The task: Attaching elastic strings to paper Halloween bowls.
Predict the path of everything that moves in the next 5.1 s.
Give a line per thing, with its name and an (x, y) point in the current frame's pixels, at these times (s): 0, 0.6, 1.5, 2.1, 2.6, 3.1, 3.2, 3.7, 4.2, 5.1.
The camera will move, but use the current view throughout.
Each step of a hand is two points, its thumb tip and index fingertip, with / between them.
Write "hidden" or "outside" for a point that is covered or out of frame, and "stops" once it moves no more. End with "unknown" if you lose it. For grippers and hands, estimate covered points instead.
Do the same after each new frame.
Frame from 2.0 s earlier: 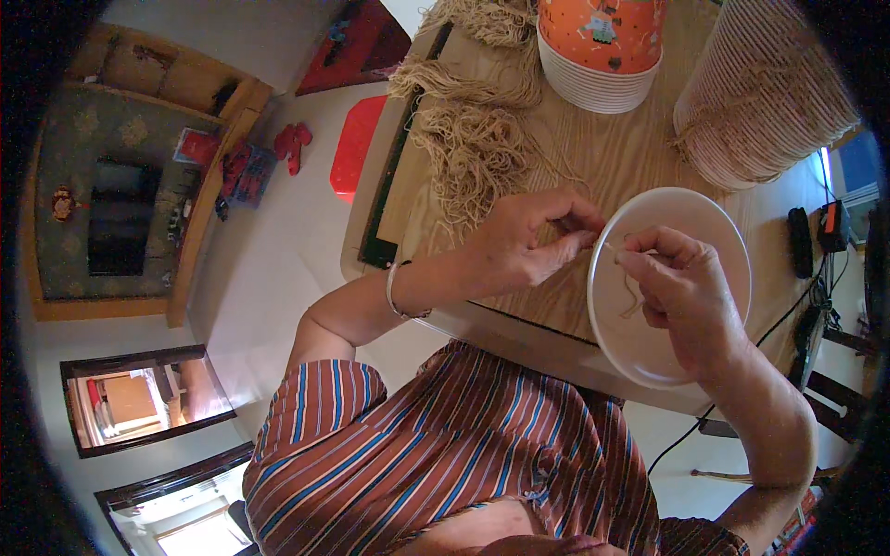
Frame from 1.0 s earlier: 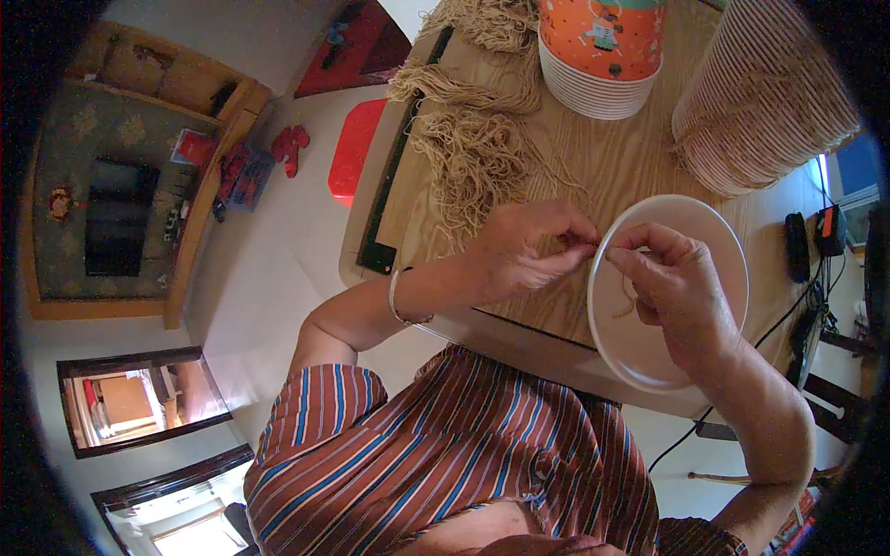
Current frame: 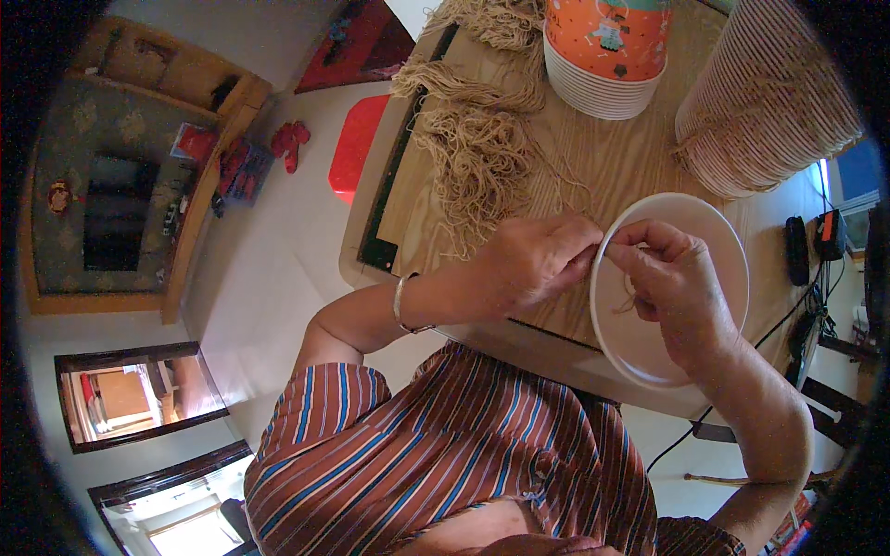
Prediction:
orange paper Halloween bowl: (669, 289) (665, 287) (662, 273) (661, 236) (665, 223) (656, 185) (654, 195) (661, 233) (667, 235) (662, 207)
tan elastic string: (626, 288) (623, 285) (590, 220) (616, 227) (638, 184) (643, 178) (647, 179) (621, 215) stops
left hand: (586, 259)/(598, 240) (576, 256)/(596, 234) (544, 182)/(551, 183) (631, 185)/(636, 176) (657, 183)/(654, 181) (649, 185)/(660, 172) (642, 186)/(651, 170) (606, 230)/(606, 212) (613, 226)/(630, 209) (611, 223)/(619, 214)
right hand: (615, 247)/(612, 254) (610, 246)/(612, 251) (605, 243)/(603, 244) (628, 228)/(626, 222) (637, 229)/(631, 182) (647, 203)/(661, 203) (639, 197)/(650, 203) (639, 200)/(634, 229) (652, 192)/(636, 199) (644, 199)/(622, 202)

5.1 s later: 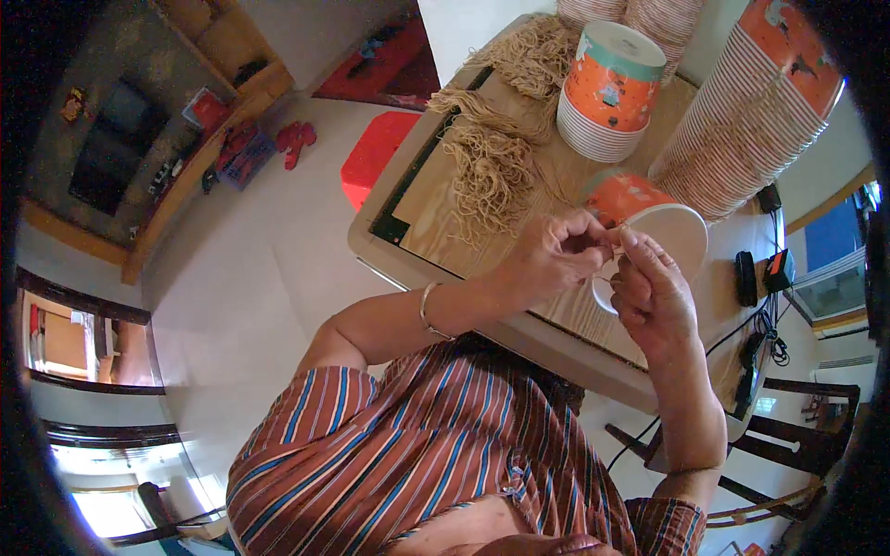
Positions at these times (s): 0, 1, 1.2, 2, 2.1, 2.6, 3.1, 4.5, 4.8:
orange paper Halloween bowl: (647, 243) (624, 315) (630, 316) (628, 323) stops
tan elastic string: (615, 243) (604, 351) (590, 308) (577, 328) (578, 328) (599, 308) stops
left hand: (601, 254)/(608, 248) (573, 281)/(590, 258) (583, 281)/(598, 256) (599, 308)/(611, 297) (597, 307)/(607, 295) (594, 307)/(598, 294) (600, 275)/(604, 264) (610, 270)/(608, 268) (615, 268)/(613, 271)
right hand: (634, 233)/(615, 235) (625, 249)/(614, 264) (627, 258)/(617, 274) (626, 268)/(619, 283) (626, 269)/(620, 285) (626, 276)/(620, 282) (619, 281)/(622, 284) (629, 278)/(630, 267) (629, 278)/(626, 255)

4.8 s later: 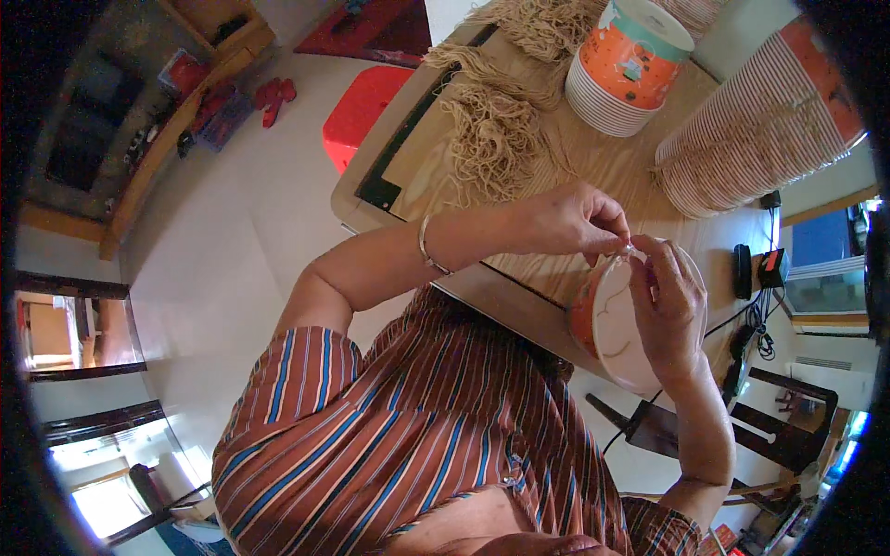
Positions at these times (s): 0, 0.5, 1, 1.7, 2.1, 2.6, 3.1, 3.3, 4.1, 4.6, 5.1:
right hand: (642, 265)/(642, 242) (637, 273)/(635, 252) (637, 270)/(637, 264) (648, 256)/(648, 252) (640, 263)/(645, 254) (639, 260)/(641, 254) (643, 256)/(642, 261) (645, 257)/(641, 263) (644, 260)/(648, 249) (648, 245)/(644, 257) (647, 253)/(646, 247)

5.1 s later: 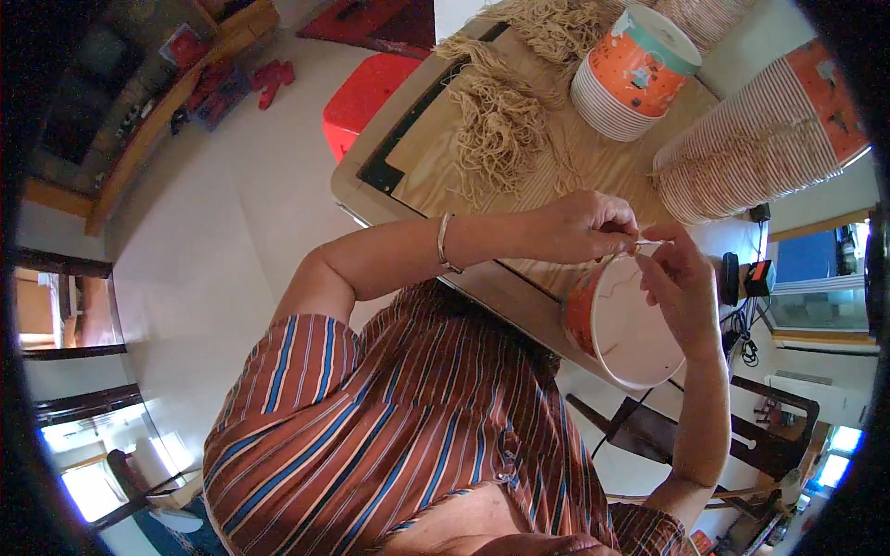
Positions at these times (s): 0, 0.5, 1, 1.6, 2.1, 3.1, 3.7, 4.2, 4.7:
tan elastic string: (624, 281) (625, 281) (626, 279) (626, 280) (636, 252) (626, 279) (627, 278) (626, 280) (613, 286)
left hand: (632, 250)/(628, 249) (635, 252)/(629, 249) (627, 252)/(623, 251) (615, 244)/(614, 245) (618, 259)/(612, 252) (609, 238)/(613, 233) (609, 237)/(610, 232) (611, 232)/(615, 224) (633, 242)/(633, 227)
right hand: (646, 250)/(645, 245) (646, 251)/(647, 250) (647, 256)/(653, 259) (649, 266)/(656, 268) (652, 242)/(654, 249) stops

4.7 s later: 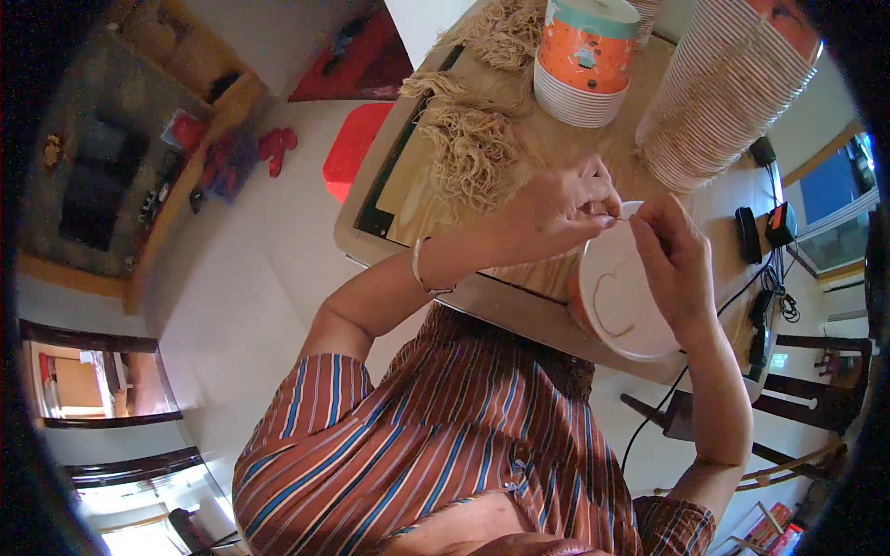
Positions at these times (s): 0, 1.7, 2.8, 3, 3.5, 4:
right hand: (637, 223)/(644, 226) (628, 230)/(630, 228) (625, 223)/(622, 229) (622, 222)/(618, 230) (621, 227)/(619, 236) (629, 236)/(640, 202)

